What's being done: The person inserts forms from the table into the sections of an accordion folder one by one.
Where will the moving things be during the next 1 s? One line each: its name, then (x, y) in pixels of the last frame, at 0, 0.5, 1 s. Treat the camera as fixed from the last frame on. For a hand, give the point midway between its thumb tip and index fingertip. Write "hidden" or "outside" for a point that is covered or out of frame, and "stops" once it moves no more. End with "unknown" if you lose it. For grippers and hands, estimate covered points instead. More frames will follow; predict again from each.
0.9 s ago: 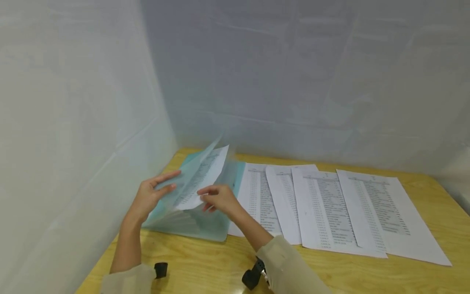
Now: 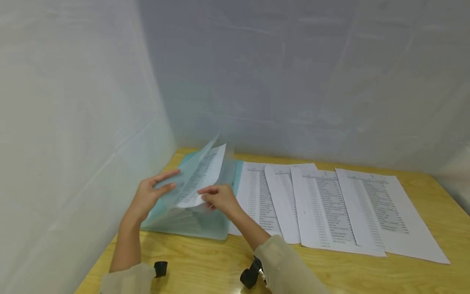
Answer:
right hand: (196, 193) (194, 191) (213, 181)

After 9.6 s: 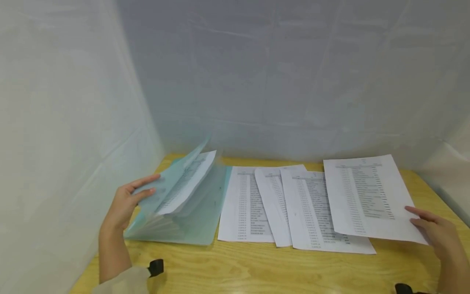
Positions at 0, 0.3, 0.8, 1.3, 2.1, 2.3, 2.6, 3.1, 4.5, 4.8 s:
translucent teal accordion folder: (180, 204) (188, 197) (188, 197) (187, 197) (187, 196) (188, 196) (188, 196) (197, 193) (221, 190) (226, 190)
white printed form: (372, 198) (370, 196) hidden hidden (324, 187) (318, 187) (313, 186) stops
left hand: (156, 181) (164, 175) (165, 174) (164, 174) (164, 174) (165, 174) (166, 173) (177, 172) (205, 169) (210, 169)

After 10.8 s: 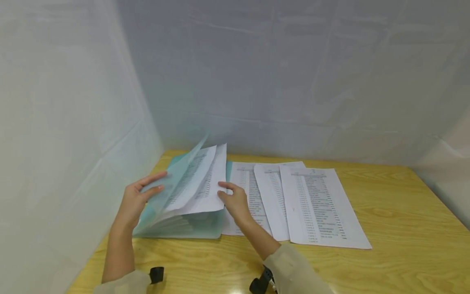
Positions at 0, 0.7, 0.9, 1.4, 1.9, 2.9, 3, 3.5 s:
right hand: (214, 185) (205, 190) (202, 191) (197, 191) (194, 193) (197, 192) (201, 190) (227, 186)

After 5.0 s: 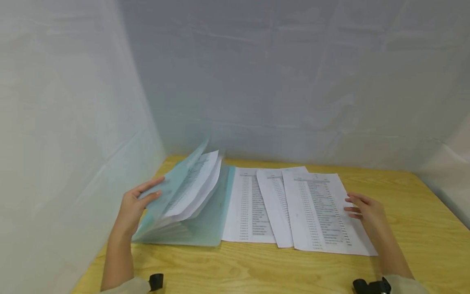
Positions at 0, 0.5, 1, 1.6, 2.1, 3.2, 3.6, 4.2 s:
left hand: (160, 183) (160, 183) (161, 183) (160, 183) (160, 182) (149, 178) stops
right hand: (340, 192) (353, 198) (351, 203) (344, 205) (342, 209) (340, 212) (341, 212) (344, 208)

